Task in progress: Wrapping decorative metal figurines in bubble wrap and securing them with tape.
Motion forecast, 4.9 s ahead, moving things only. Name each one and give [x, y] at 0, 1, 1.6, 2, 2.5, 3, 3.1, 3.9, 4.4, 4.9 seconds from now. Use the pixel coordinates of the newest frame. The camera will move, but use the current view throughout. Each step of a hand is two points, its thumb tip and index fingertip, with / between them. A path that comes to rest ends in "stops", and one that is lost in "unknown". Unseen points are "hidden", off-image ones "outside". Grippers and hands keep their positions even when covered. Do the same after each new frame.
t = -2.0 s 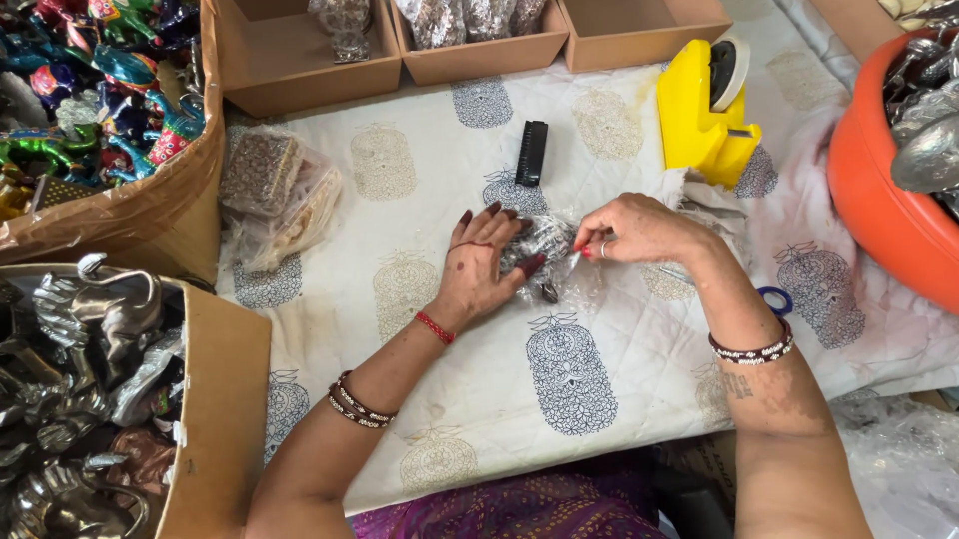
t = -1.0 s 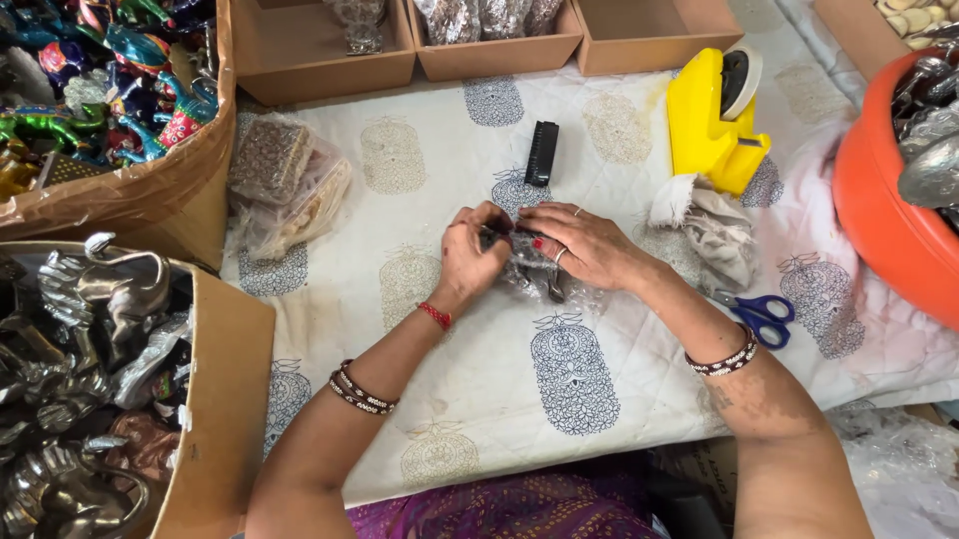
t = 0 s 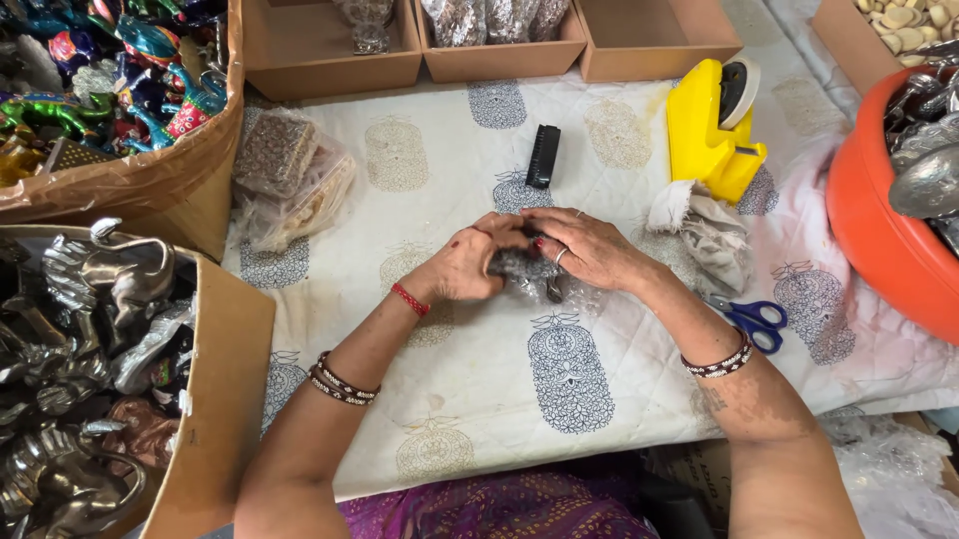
metal figurine in bubble wrap: [529, 269] [532, 257] [533, 258] [525, 252] [517, 263] [519, 259] [519, 259] [516, 219] [507, 204] [509, 211]
left hand: [499, 281]/[530, 250] [505, 251]/[514, 237] [532, 251]/[510, 192] [523, 266]/[504, 221] [523, 281]/[529, 224] [533, 268]/[523, 223] [532, 268]/[523, 219] [518, 244]/[495, 178] [503, 225]/[475, 171] [511, 237]/[493, 180]
right hand: [542, 248]/[529, 225] [543, 251]/[527, 218] [534, 268]/[521, 230] [530, 275]/[515, 229] [523, 288]/[504, 248] [512, 292]/[505, 229] [513, 287]/[508, 229] [591, 174]/[590, 155] [574, 213]/[570, 216] [530, 247]/[538, 241]

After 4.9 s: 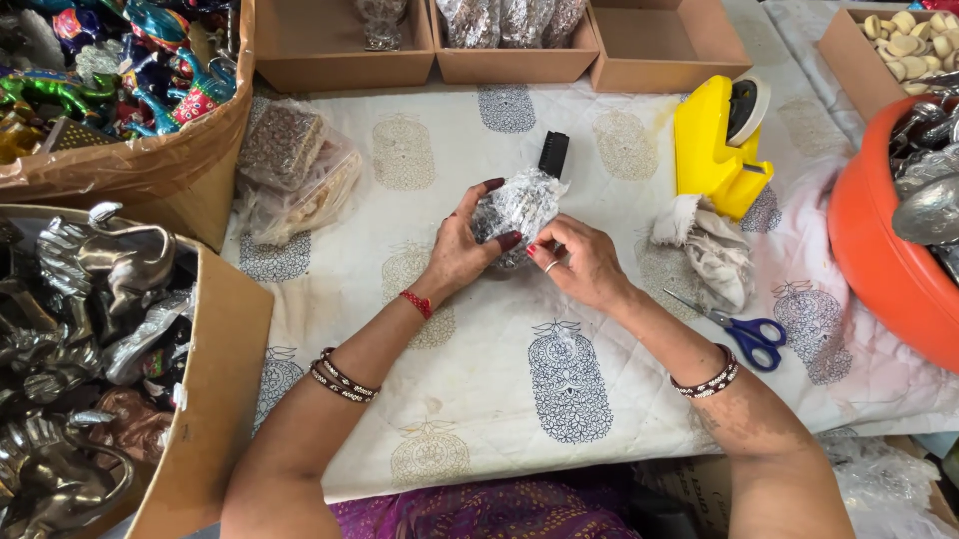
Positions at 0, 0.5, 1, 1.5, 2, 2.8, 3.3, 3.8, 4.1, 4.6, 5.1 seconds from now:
metal figurine in bubble wrap: [515, 214] [523, 218] [523, 219] [520, 217] [530, 224] [538, 233] [550, 240] [542, 237] [546, 231] [533, 238] [540, 242]
left hand: [516, 240]/[500, 183] [521, 246]/[528, 201] [521, 244]/[530, 215] [516, 236]/[523, 206] [517, 241]/[527, 215] [534, 262]/[519, 185] [542, 269]/[549, 212] [539, 265]/[528, 192] [537, 263]/[516, 186] [541, 269]/[506, 168] [538, 274]/[544, 221]
right hand: [534, 251]/[543, 245] [543, 240]/[552, 205] [557, 220]/[571, 185] [555, 226]/[553, 222] [653, 169]/[640, 177] [572, 208]/[576, 202] [589, 196]/[594, 195] [571, 209]/[578, 208] [561, 234]/[565, 188] [560, 226]/[566, 223] [559, 228]/[571, 225]

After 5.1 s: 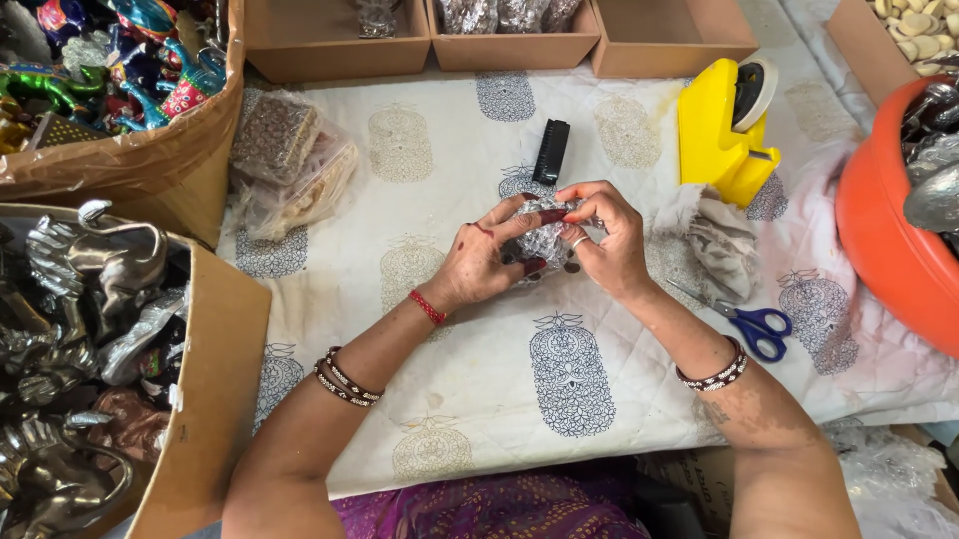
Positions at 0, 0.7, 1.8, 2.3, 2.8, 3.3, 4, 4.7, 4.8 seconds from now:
right hand: [561, 222]/[573, 220] [571, 219]/[568, 200] [769, 138]/[774, 147] [765, 142]/[761, 145] [787, 143]/[787, 146] [769, 158]/[765, 160] [752, 173]/[752, 175] [758, 178]/[762, 179] [756, 180]/[759, 182]

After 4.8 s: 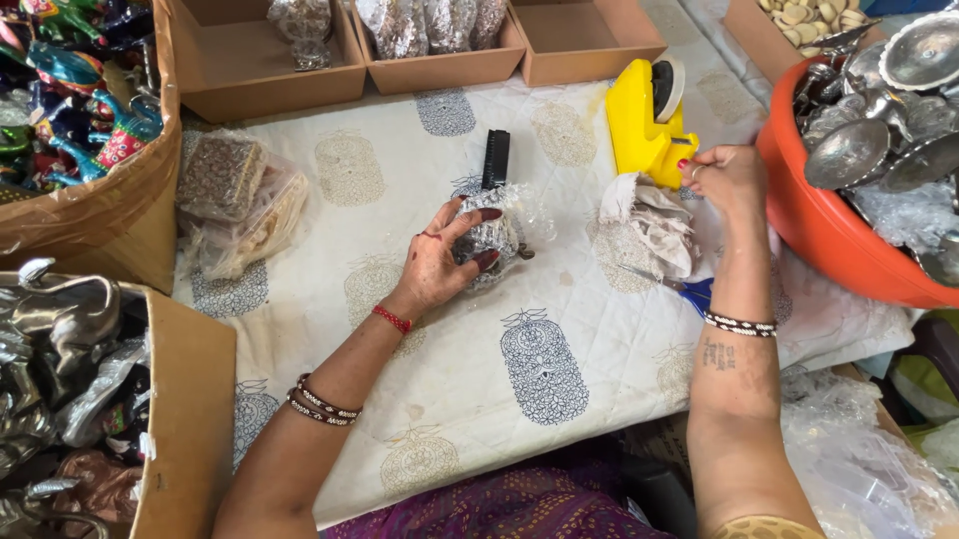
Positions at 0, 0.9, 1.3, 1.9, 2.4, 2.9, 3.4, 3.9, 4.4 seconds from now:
left hand: [490, 260]/[494, 213] [495, 268]/[497, 222] [497, 267]/[501, 225] [496, 270]/[506, 226] [497, 268]/[502, 219] [491, 265]/[489, 209] [498, 256]/[479, 196] [488, 254]/[479, 193] [484, 256]/[496, 220]
right hand: [685, 161]/[688, 163] [532, 217]/[530, 218] [521, 224]/[524, 231] [521, 229]/[530, 235] [518, 229]/[530, 236] [550, 193]/[552, 185] [526, 232]/[533, 222] [508, 241]/[510, 239] [510, 252]/[496, 235]

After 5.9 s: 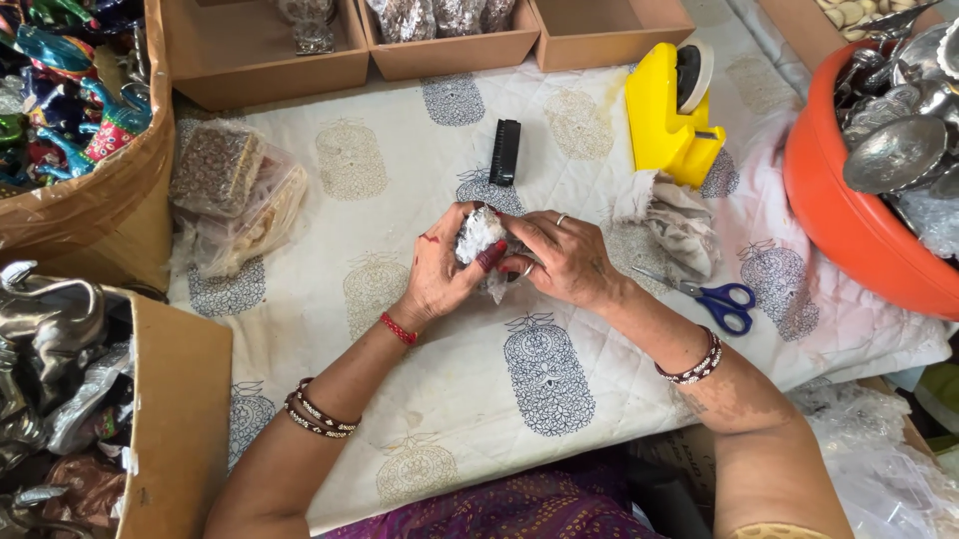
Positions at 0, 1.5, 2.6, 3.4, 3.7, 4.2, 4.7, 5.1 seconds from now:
left hand: [498, 248]/[484, 213] [494, 239]/[476, 203] [493, 240]/[474, 203] stops
right hand: [502, 263]/[505, 214] [720, 114]/[713, 121] [706, 118]/[701, 117] [713, 136]/[709, 144] [706, 152]/[704, 157] [699, 164]/[703, 166] [556, 222]/[555, 224] [523, 238]/[525, 247]

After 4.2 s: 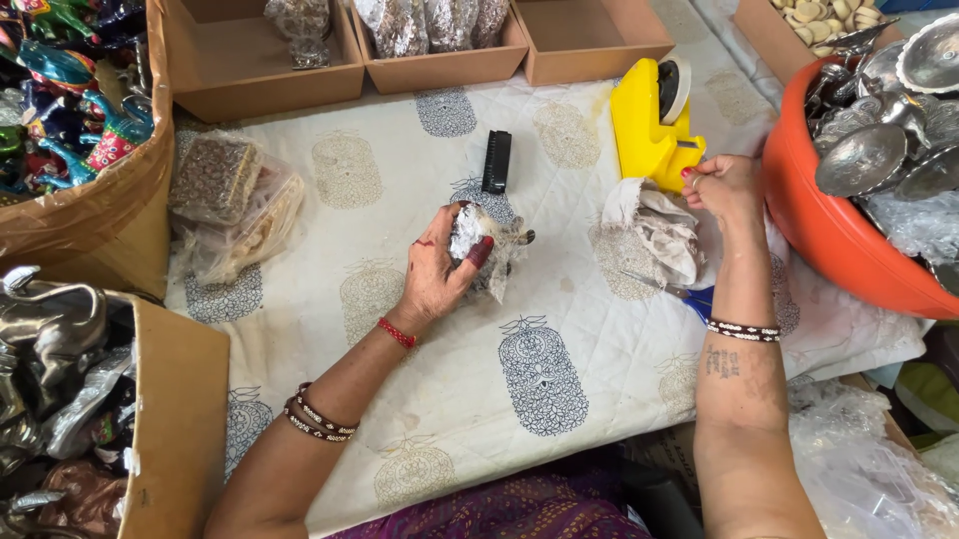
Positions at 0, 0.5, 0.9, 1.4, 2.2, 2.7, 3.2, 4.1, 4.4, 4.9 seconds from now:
metal figurine in bubble wrap: [484, 243] [483, 241] [480, 245] [487, 243] [469, 247] [458, 253] [474, 271] [502, 256] [503, 261] [497, 254]
left hand: [487, 243]/[467, 207] [486, 240]/[466, 205] [487, 243]/[464, 204] [495, 248]/[469, 206] [465, 224]/[448, 202] [432, 207]/[437, 197] [454, 218]/[470, 211] [502, 266]/[494, 228] [505, 260]/[494, 243] [500, 250]/[486, 224]
right hand: [684, 172]/[687, 174] [548, 226]/[547, 229] [516, 242]/[518, 250] [513, 241]/[511, 256] [494, 260]/[506, 274] [514, 256]/[488, 217] [495, 290]/[477, 258] [507, 268]/[504, 230] [512, 262]/[505, 239] [512, 252]/[513, 238]

